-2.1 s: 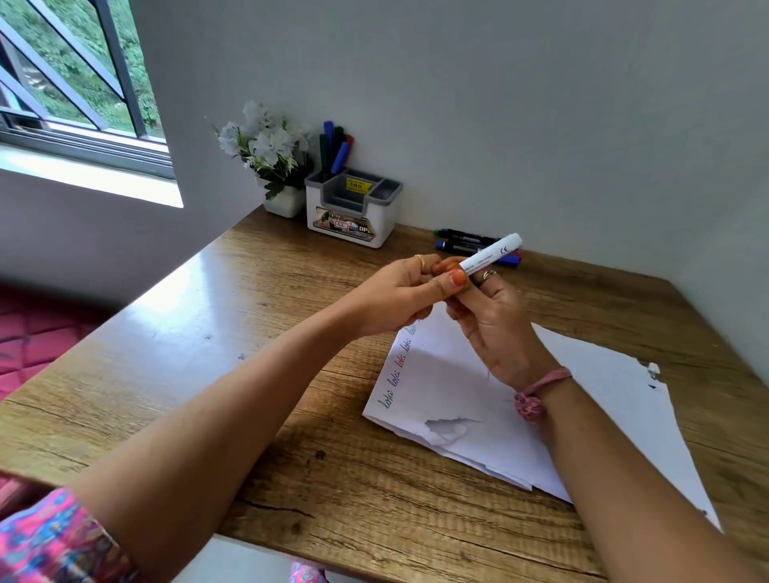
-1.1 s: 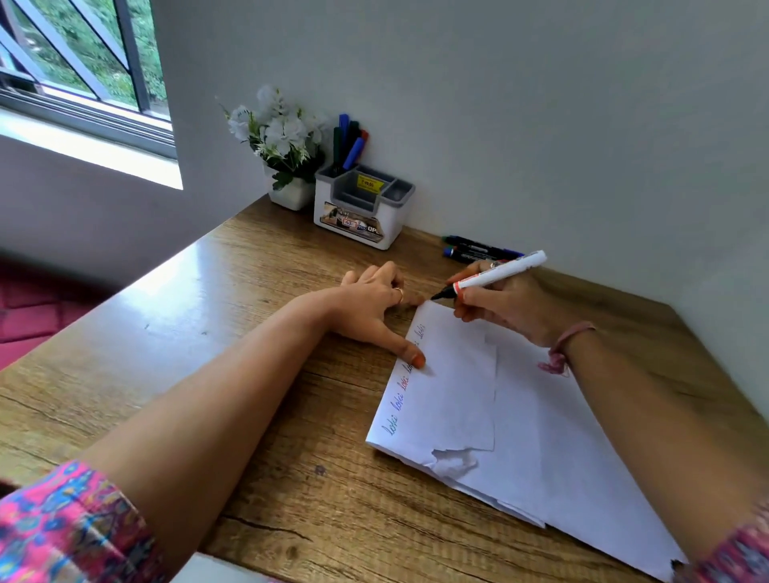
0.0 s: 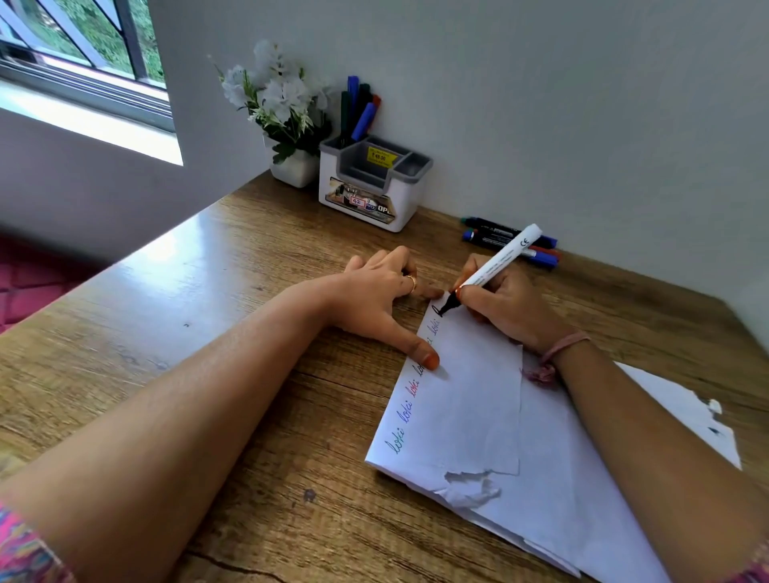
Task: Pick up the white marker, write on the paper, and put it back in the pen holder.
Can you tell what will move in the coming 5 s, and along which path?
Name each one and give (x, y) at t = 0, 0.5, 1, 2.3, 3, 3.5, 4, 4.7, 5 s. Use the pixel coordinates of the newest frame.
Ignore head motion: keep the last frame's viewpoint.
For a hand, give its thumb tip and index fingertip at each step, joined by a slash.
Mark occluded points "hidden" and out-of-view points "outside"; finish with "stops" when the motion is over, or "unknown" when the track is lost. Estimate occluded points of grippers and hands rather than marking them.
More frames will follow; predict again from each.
white marker with black cap: (494, 267) (495, 264) (497, 261) (510, 248) (524, 283) (522, 285) (517, 275) (381, 176) (362, 96)
left hand: (438, 357)/(442, 288) (437, 355)/(442, 282) (437, 356)/(432, 288) (416, 292)/(419, 253) (432, 297)/(443, 272) (435, 293)/(451, 283) (433, 268)/(445, 252) (335, 152)/(331, 136) (326, 80)/(307, 66)
right hand: (456, 290)/(462, 294) (455, 286)/(461, 289) (459, 282)/(466, 286) (471, 263)/(466, 263) (495, 272)/(495, 276) (486, 286)/(486, 276) (483, 283)/(482, 262) (486, 310)/(493, 295) (487, 309)/(496, 294)

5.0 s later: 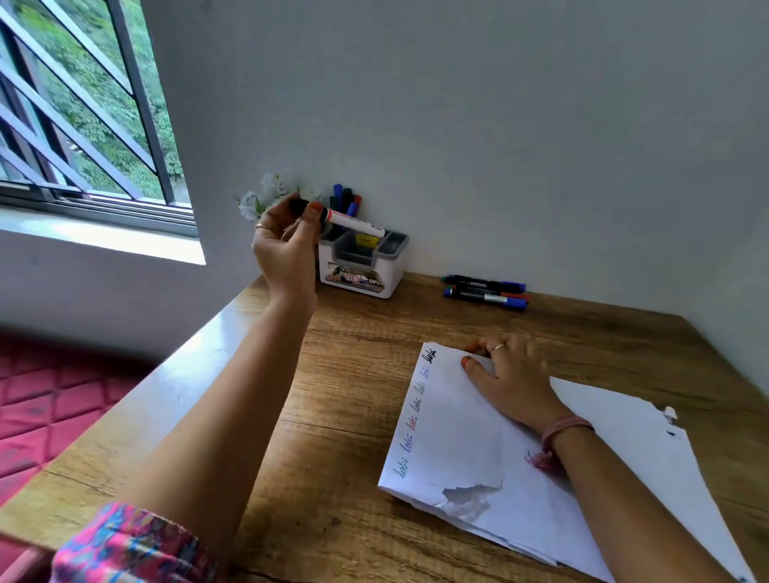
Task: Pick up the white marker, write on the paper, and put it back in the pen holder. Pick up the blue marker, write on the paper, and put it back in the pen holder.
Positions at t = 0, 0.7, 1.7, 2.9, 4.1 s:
white marker with black cap: (341, 220) (393, 227) stops
thick blue-capped permanent marker: (485, 298) (485, 298) (474, 303) (510, 304) (458, 406)
left hand: (316, 208)/(301, 201) (399, 210)/(388, 197) (460, 303)/(454, 295) (475, 329)/(474, 345) (405, 439)/(425, 360)
right hand: (465, 354)/(473, 340) (465, 347)/(467, 336) (465, 352)/(470, 342) (467, 321)/(453, 318) (423, 459)/(419, 457)

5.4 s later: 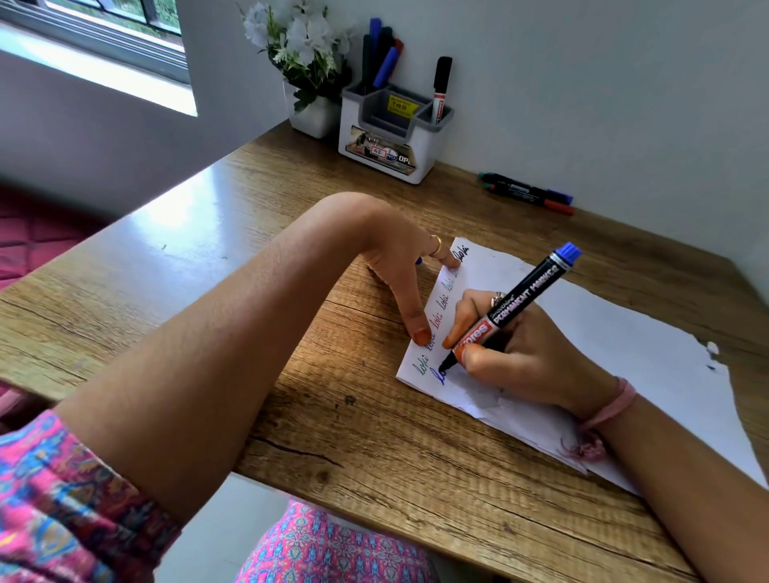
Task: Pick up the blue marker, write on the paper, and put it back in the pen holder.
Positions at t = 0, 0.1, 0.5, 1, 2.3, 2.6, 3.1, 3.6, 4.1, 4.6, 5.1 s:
thick blue-capped permanent marker: (511, 307) (515, 305) (511, 299) (517, 296) (556, 264) (546, 262) (545, 263) (494, 117) (449, 8) (443, 74) (440, 89)
left hand: (429, 334)/(460, 254) (429, 336)/(460, 257) (429, 333)/(461, 255) (428, 334)/(461, 255) (455, 260)/(480, 232) (467, 257)/(483, 233) (464, 249)/(487, 228) (438, 117)/(440, 109) outside (457, 54)/(442, 31) (505, 85)/(508, 61)
right hand: (461, 358)/(455, 351) (464, 354)/(454, 347) (460, 351)/(457, 344) (463, 346)/(460, 338) (525, 246)/(528, 252) (504, 253)/(513, 243) (499, 257)/(508, 237) (518, 270)/(524, 258) (512, 270)/(512, 258) (512, 266)/(511, 249) (511, 266)/(508, 252)

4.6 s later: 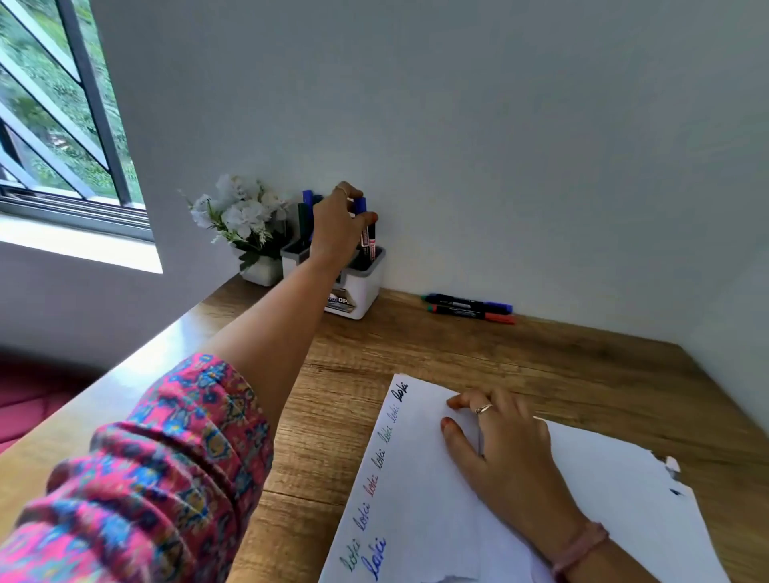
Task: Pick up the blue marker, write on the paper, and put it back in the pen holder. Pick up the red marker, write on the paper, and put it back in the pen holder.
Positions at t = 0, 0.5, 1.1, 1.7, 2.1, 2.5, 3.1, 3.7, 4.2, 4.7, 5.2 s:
slim red-capped marker: (471, 314) (471, 314) (464, 320) (402, 350) (440, 383) (492, 363) (485, 361) (520, 356) (454, 426) (447, 436) (446, 438)
left hand: (373, 213)/(359, 198) (414, 237)/(414, 217) (438, 318)/(428, 305) (403, 313)/(401, 297) (430, 345)/(430, 339) (456, 402)/(456, 420) (465, 386)/(447, 404) (401, 430)/(388, 395) (380, 470)/(401, 391) (378, 475)/(399, 387) (377, 480)/(399, 391)
right hand: (443, 411)/(445, 387) (442, 411)/(443, 390) (445, 412)/(446, 390) (447, 406)/(454, 378) (430, 410)/(420, 415) (453, 398)/(436, 394) (448, 388)/(425, 385) (482, 364)/(468, 365) (403, 489)/(387, 483) (400, 512)/(390, 508) (396, 511)/(387, 510)

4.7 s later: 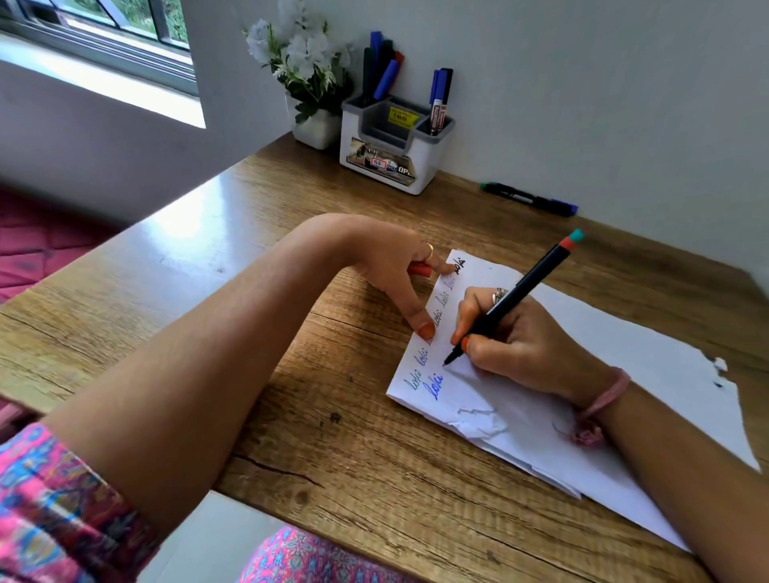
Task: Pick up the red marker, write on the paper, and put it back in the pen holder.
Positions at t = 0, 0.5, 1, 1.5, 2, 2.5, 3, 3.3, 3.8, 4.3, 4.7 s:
slim red-capped marker: (514, 297) (513, 298) (517, 294) (516, 291) (517, 290) (576, 254) (569, 265) (527, 267) (529, 260) (458, 181) (401, 81)
left hand: (439, 324)/(460, 257) (438, 328)/(459, 261) (438, 326)/(459, 259) (437, 326)/(459, 259) (436, 328)/(457, 260) (449, 284)/(443, 256) (452, 265)/(459, 273) (458, 273)/(477, 272) (462, 265)/(489, 255) (430, 147)/(425, 136) (385, 43)/(373, 23)
right hand: (468, 347)/(458, 343) (463, 347)/(455, 344) (465, 342)/(455, 338) (464, 339)/(457, 334) (459, 332)/(456, 332) (498, 273)/(497, 270) (522, 249)/(522, 248) (479, 268)/(481, 249) (481, 267)/(482, 235) (488, 288)/(487, 270) (486, 289)/(481, 275)

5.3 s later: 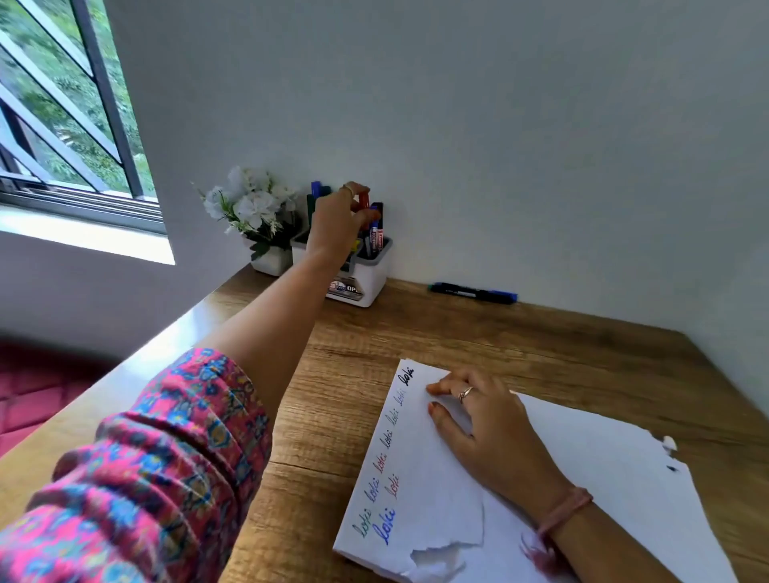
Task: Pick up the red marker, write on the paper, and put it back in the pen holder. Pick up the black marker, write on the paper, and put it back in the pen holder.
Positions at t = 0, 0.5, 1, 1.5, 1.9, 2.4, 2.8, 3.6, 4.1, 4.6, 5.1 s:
slim black marker with green end: (469, 292) (469, 292) (465, 294) (438, 309) (441, 339) (499, 343) (511, 340) (446, 379) (447, 390) stops
left hand: (375, 211)/(365, 191) (435, 240)/(444, 226) (439, 294)/(436, 280) (427, 297)/(422, 294) (447, 329)/(442, 314) (466, 372)/(457, 391) (458, 360)/(460, 373) (392, 419)/(407, 374) stops
right hand: (430, 399)/(424, 380) (430, 399)/(424, 381) (432, 399)/(425, 380) (430, 399)/(428, 379) (431, 372)/(436, 353) (449, 373)/(438, 367) (458, 362)/(443, 353) (403, 429)/(399, 427) (410, 444)/(409, 439) stops

